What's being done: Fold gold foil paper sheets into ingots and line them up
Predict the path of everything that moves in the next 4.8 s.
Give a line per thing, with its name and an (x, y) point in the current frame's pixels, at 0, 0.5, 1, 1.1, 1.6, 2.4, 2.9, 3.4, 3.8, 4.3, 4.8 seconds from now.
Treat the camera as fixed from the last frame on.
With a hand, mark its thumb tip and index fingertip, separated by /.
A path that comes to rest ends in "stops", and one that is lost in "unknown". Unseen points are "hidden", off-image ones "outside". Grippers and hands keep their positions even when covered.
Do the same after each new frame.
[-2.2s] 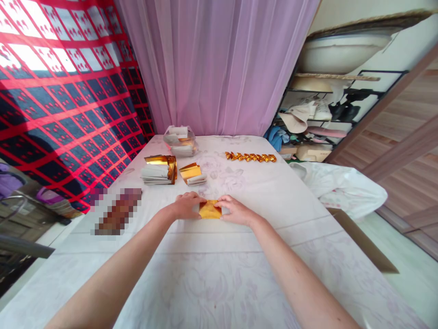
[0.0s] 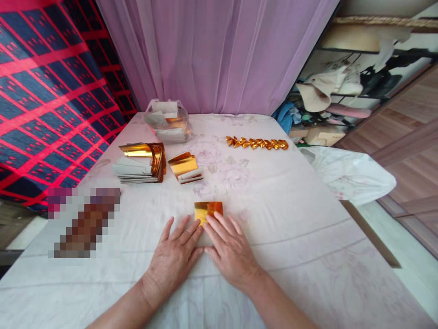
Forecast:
left hand: (201, 247)/(204, 229) (198, 247)/(203, 230) (191, 241)/(195, 232) (193, 240)/(199, 232) (204, 228)/(206, 223) (202, 221)/(198, 222) (201, 217)/(196, 218) (218, 240)/(222, 225) (220, 245)/(220, 224) (220, 245)/(220, 225) (217, 243)/(219, 224)
right hand: (208, 243)/(201, 223) (220, 250)/(215, 227) (223, 244)/(218, 226) (223, 241)/(217, 226) (224, 228)/(219, 223) (226, 218)/(225, 222) (225, 215)/(227, 220) stops

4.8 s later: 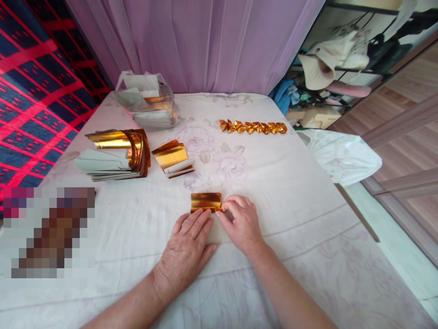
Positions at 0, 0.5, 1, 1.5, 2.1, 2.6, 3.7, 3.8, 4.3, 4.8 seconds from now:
left hand: (212, 241)/(214, 220) (196, 215)/(197, 217) (194, 217)/(195, 216) (194, 217)/(195, 215) (195, 215)/(194, 214) stops

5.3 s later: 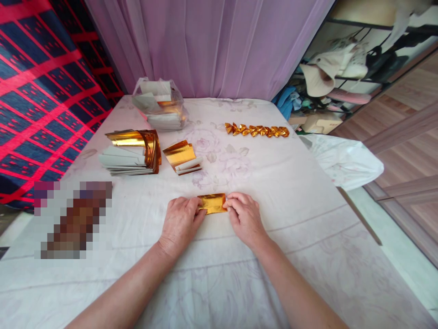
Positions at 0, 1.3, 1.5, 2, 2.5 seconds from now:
right hand: (233, 208)/(224, 208) (213, 209)/(212, 211) (218, 208)/(216, 212) (233, 206)/(224, 202) (218, 207)/(214, 209)

